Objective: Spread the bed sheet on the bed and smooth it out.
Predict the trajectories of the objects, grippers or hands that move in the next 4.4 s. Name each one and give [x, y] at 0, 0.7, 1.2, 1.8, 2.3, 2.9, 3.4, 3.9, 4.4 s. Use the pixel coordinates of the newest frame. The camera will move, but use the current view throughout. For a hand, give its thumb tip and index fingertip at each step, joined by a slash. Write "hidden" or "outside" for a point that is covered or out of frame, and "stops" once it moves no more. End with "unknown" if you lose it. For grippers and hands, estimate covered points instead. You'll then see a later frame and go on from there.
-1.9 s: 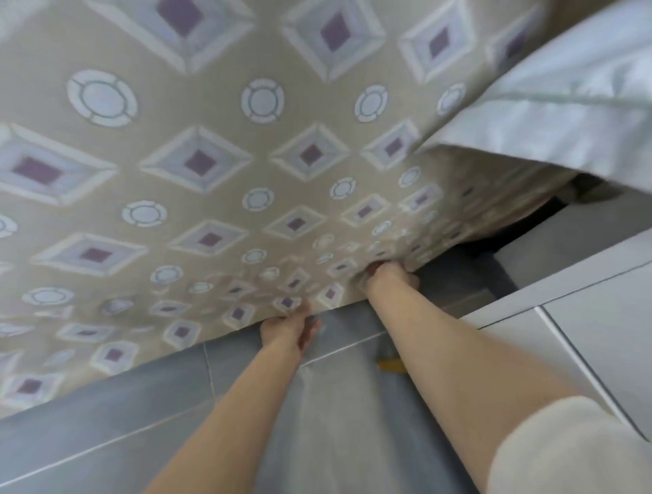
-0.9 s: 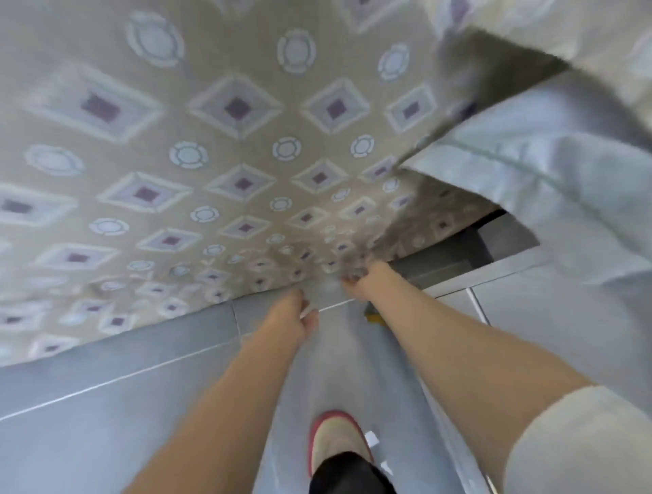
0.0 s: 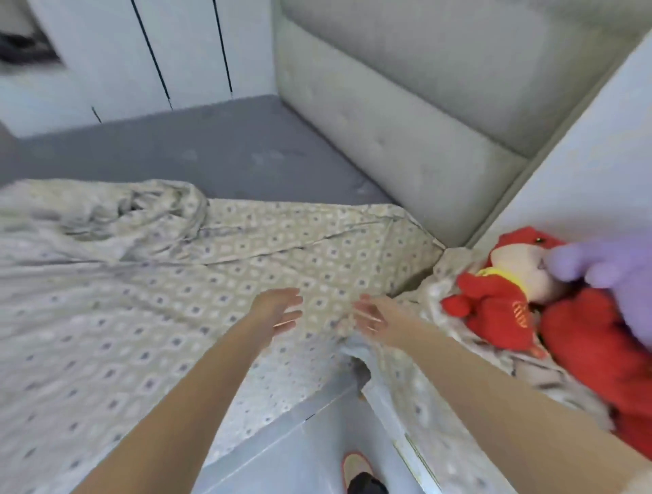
beige diamond-patterned bed sheet: [153, 306] [153, 306] [153, 306] [367, 274] [368, 270] [373, 267] [368, 273] stops
left hand: [298, 292]/[300, 291] [369, 203]/[370, 204] [382, 214]/[381, 212] [394, 219]/[389, 201] [393, 213]/[393, 213] [415, 220]/[402, 209] [405, 224]/[404, 218] [403, 220]/[399, 219] [409, 221]/[401, 214]
right hand: [363, 303]/[358, 301] [415, 243]/[411, 247] [424, 251]/[422, 256] [425, 252]/[433, 251] [437, 259]/[436, 261] [438, 247]/[441, 253] [445, 260]/[447, 268] [443, 263]/[446, 266] [445, 265]/[447, 274]

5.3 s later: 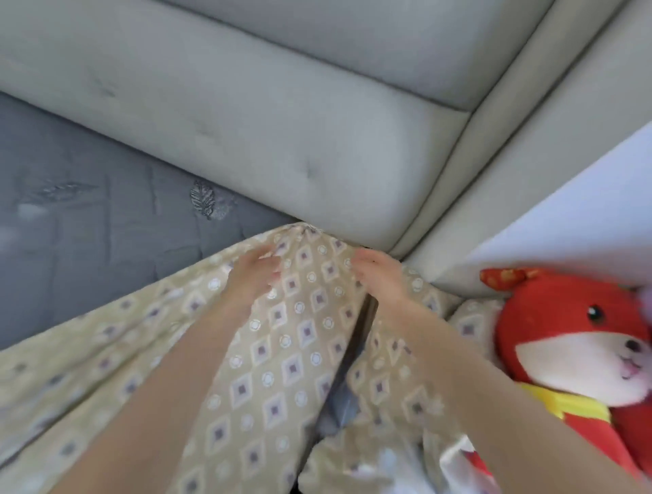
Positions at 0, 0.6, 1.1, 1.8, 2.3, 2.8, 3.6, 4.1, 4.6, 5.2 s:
left hand: [279, 258]/[278, 245] outside/[90, 411] unknown
right hand: [356, 261]/[351, 250] [462, 376]/[414, 314] unknown

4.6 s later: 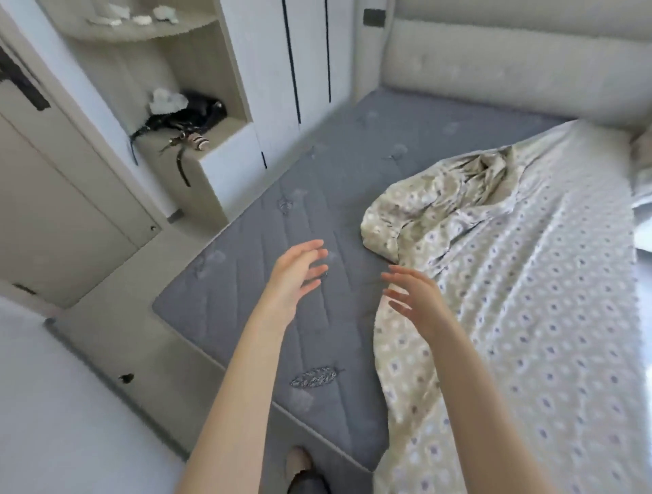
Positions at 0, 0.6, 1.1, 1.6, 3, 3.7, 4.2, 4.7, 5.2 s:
beige diamond-patterned bed sheet: [520, 265] [520, 265] [520, 265] [483, 281] [449, 213] [413, 209] [428, 223] [392, 222] [319, 234]
left hand: [315, 252]/[323, 242] [336, 240]/[343, 241] [370, 253]/[372, 256] [404, 250]/[401, 257] [311, 144]/[315, 152] [272, 203]/[300, 168] [276, 159]/[275, 163] [219, 171]/[238, 170] [184, 168]/[181, 175]
right hand: [389, 276]/[387, 268] [387, 281]/[386, 284] [393, 273]/[402, 264] [411, 291]/[415, 287] [345, 224]/[351, 222] [279, 182]/[271, 184] [280, 180]/[290, 199] [273, 226]/[263, 226] [176, 230]/[205, 245]

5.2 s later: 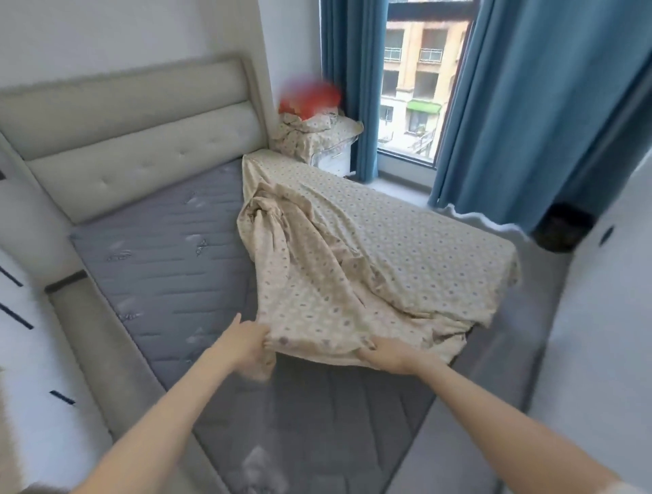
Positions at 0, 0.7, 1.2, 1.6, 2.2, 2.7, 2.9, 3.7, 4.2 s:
beige diamond-patterned bed sheet: [351, 260] [334, 297] [289, 349] [305, 364] [295, 373] [272, 409] [269, 418] [287, 436] [285, 460]
left hand: [253, 341]/[261, 348] [228, 389]/[231, 385] outside outside outside outside outside outside outside
right hand: [357, 350]/[364, 338] [367, 433]/[384, 438] outside outside outside outside outside outside outside

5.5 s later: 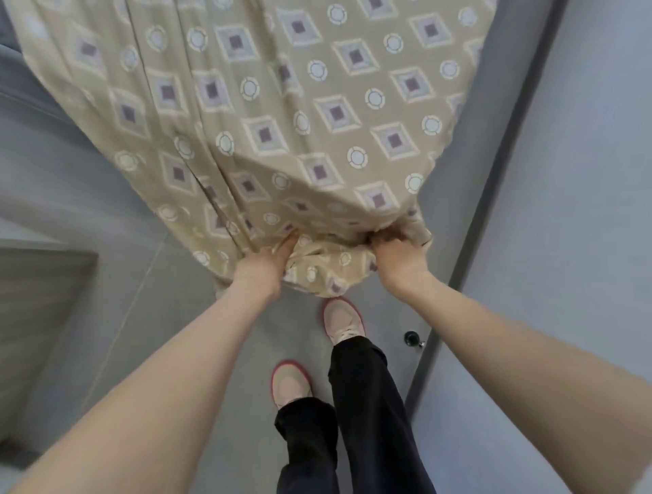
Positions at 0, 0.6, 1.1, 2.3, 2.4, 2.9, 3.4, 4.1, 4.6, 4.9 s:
beige diamond-patterned bed sheet: [275, 112] outside outside outside outside outside outside outside outside outside
left hand: [270, 280]/[295, 229] [267, 268]/[281, 228] unknown
right hand: [387, 250]/[377, 241] [409, 291]/[393, 273] unknown

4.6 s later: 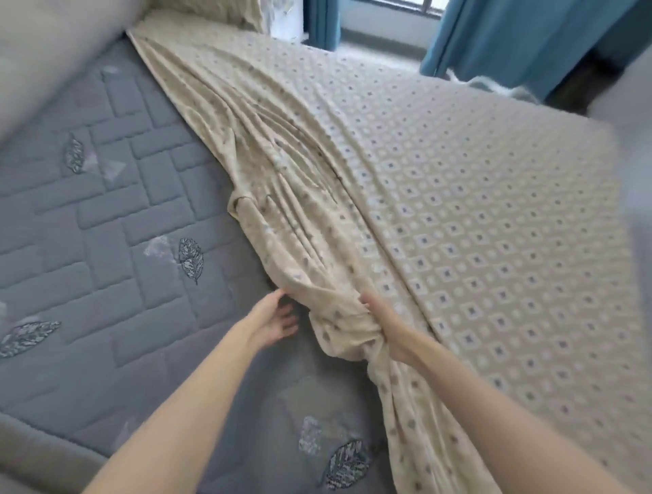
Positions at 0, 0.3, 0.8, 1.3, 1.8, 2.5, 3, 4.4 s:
beige diamond-patterned bed sheet: [418, 214] [428, 225] [410, 227] [422, 220] [413, 221] [403, 218] [367, 198] [300, 201]
left hand: [291, 288]/[297, 298] [323, 269]/[339, 279] [250, 297]/[248, 302] [242, 260]/[202, 269] [203, 246]/[219, 218] [170, 221]/[122, 220] [88, 172]/[88, 175] outside
right hand: [354, 303]/[366, 311] [381, 310]/[389, 326] [343, 317]/[345, 312] [279, 319]/[280, 318] [340, 296]/[327, 296] [144, 305]/[184, 281] [147, 312]/[114, 310] outside

